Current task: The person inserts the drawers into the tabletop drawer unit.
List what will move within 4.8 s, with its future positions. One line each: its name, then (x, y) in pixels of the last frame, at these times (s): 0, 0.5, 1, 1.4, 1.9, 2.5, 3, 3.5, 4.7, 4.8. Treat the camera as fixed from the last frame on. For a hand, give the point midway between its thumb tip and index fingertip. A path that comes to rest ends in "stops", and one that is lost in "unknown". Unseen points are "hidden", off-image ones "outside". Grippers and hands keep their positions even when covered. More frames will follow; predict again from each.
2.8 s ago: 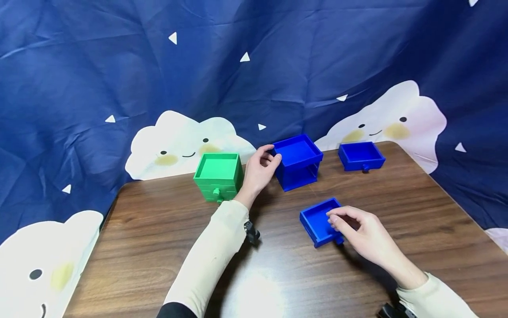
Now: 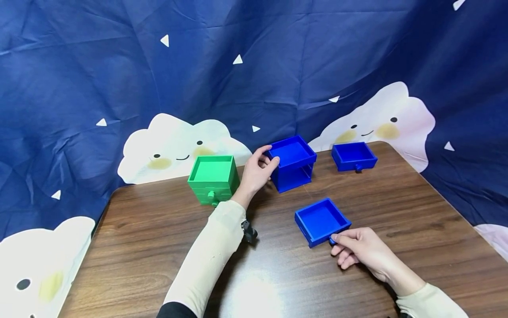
blue plastic drawer with knob: (322, 222) (322, 221) (319, 213) (315, 207) (311, 199) (307, 195) (305, 193) (303, 191) (300, 187) (299, 186)
right hand: (334, 241) (334, 238) (331, 230) (326, 223) (322, 214) (318, 210) (316, 207) (315, 205) (310, 199) (309, 198)

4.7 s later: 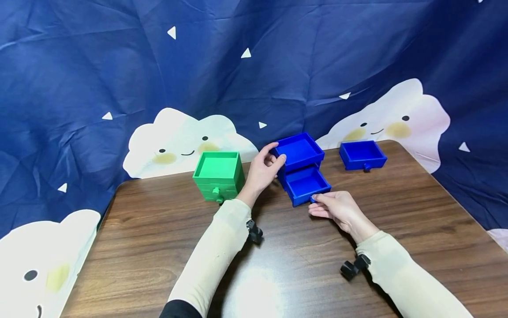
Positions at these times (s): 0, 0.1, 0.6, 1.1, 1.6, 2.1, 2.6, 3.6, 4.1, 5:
blue plastic drawer with knob: (306, 185) (306, 185) (304, 180) (302, 177) stops
right hand: (317, 198) (315, 197) (312, 191) (310, 186) (307, 181) (311, 184) (323, 185) (348, 178) (360, 173) (371, 168)

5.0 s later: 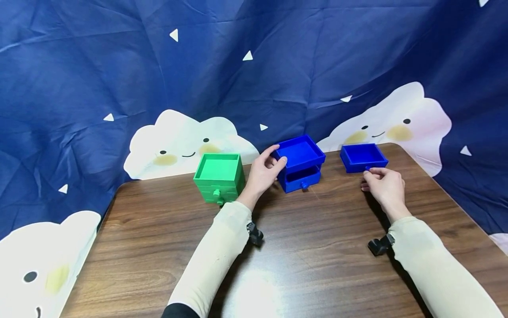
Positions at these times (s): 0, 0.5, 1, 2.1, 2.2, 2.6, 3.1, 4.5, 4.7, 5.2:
blue plastic drawer with knob: (364, 157) (364, 157) (364, 158) (366, 160) (366, 160) (366, 160) (367, 162) (361, 167) (360, 168) (356, 170)
right hand: (372, 170) (374, 169) (372, 171) (373, 169) (374, 168) (375, 169) (376, 170) (371, 179) (370, 180) (368, 183)

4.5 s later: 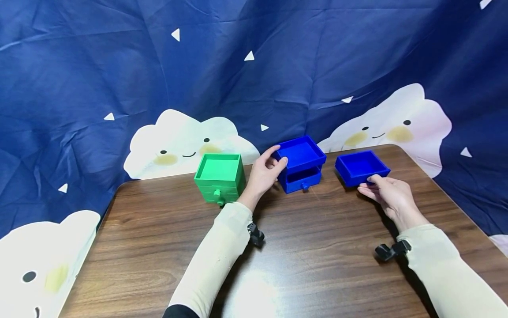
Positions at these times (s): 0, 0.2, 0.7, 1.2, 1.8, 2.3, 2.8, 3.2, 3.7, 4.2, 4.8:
blue plastic drawer with knob: (362, 168) (361, 169) (357, 171) (353, 174) (347, 177) (342, 179) (334, 183) (330, 184) (325, 185) (319, 185) (315, 185)
right hand: (371, 180) (371, 181) (368, 184) (365, 185) (360, 189) (354, 193) (346, 198) (342, 198) (336, 199) (331, 199) (326, 200)

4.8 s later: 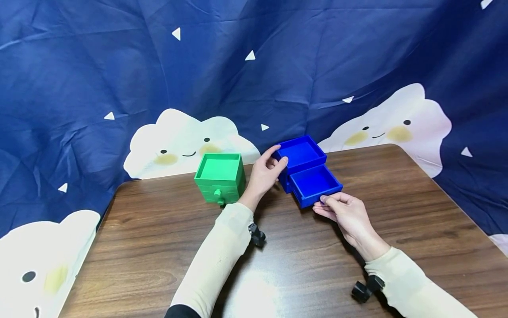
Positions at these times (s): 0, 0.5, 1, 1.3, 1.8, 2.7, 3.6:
blue plastic drawer with knob: (315, 185) (313, 184) (313, 183) (311, 181) (309, 177) (306, 174) (303, 173)
right hand: (326, 200) (325, 197) (324, 196) (322, 193) (318, 188) (314, 179) (310, 175)

